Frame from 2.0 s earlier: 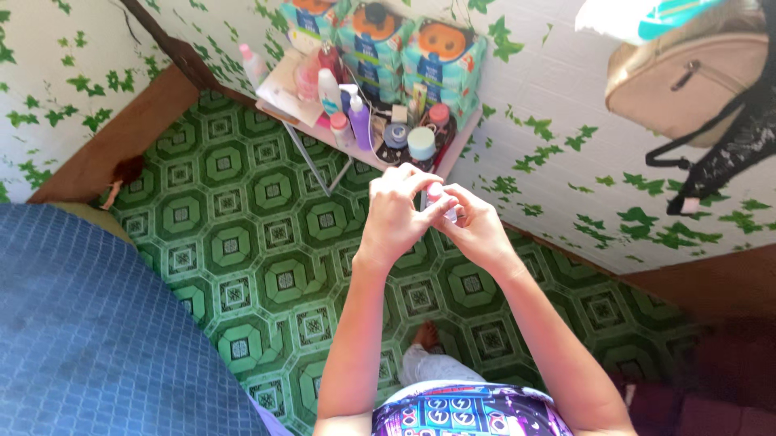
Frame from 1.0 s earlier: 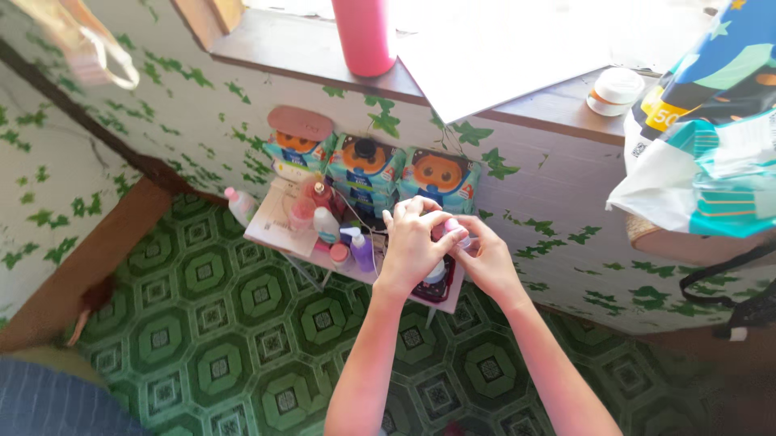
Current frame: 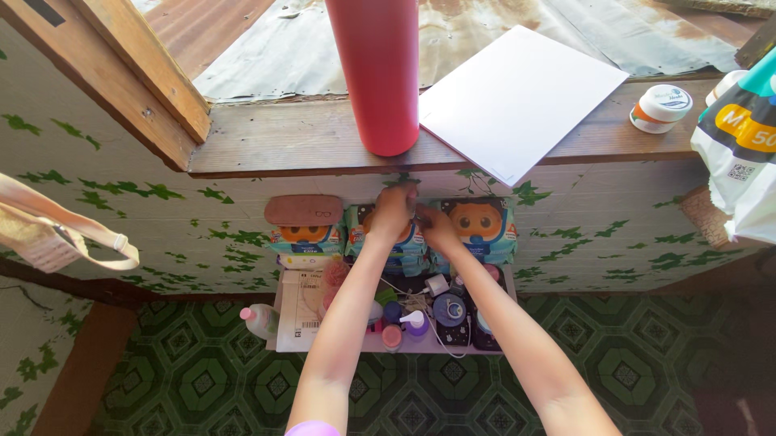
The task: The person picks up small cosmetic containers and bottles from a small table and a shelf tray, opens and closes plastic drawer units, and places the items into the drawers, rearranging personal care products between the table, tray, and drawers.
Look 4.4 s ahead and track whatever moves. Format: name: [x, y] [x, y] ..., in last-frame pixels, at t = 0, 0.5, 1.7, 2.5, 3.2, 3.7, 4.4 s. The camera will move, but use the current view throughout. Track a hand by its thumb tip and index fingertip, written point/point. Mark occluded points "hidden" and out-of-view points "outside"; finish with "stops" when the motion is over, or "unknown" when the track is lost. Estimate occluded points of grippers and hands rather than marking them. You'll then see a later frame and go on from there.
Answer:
left hand: [412, 194]/[414, 191] [410, 196]/[411, 191] [753, 371]/[768, 344] outside outside unknown
right hand: [418, 223]/[414, 204] [419, 227]/[417, 208] [766, 388]/outside outside outside unknown

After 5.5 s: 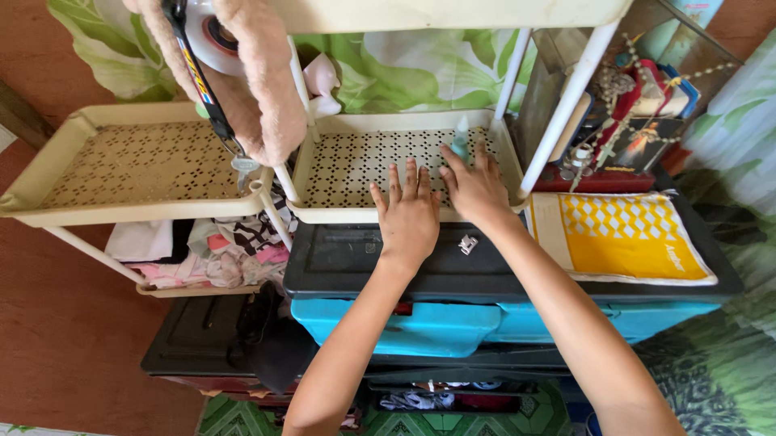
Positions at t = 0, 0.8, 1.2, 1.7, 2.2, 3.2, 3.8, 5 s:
small teal bottle with pointed white tip: [460, 144] [277, 193] [158, 320] outside outside hidden hidden hidden
left hand: [436, 196]/[420, 170] [331, 212]/[306, 185] [219, 315]/[170, 279] outside outside unknown
right hand: [443, 171]/[443, 146] [345, 218]/[332, 191] [245, 319]/[218, 296] outside outside unknown

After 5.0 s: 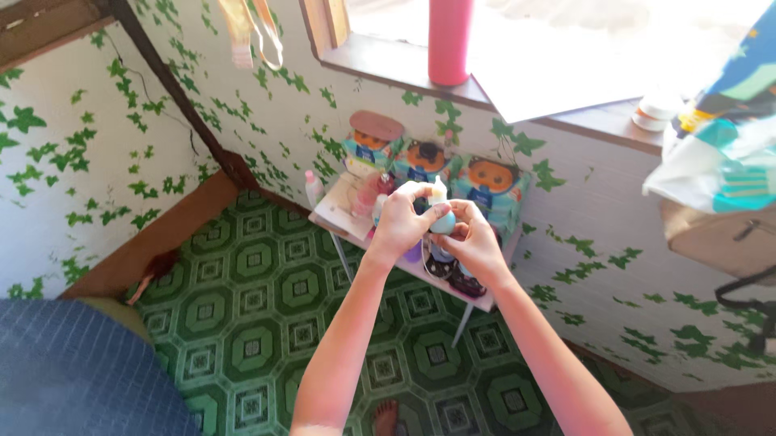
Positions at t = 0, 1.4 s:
small teal bottle with pointed white tip: [441, 212] [407, 134]
left hand: [448, 206]/[437, 188] [411, 136]/[410, 125]
right hand: [433, 238]/[443, 207] [436, 170]/[434, 145]

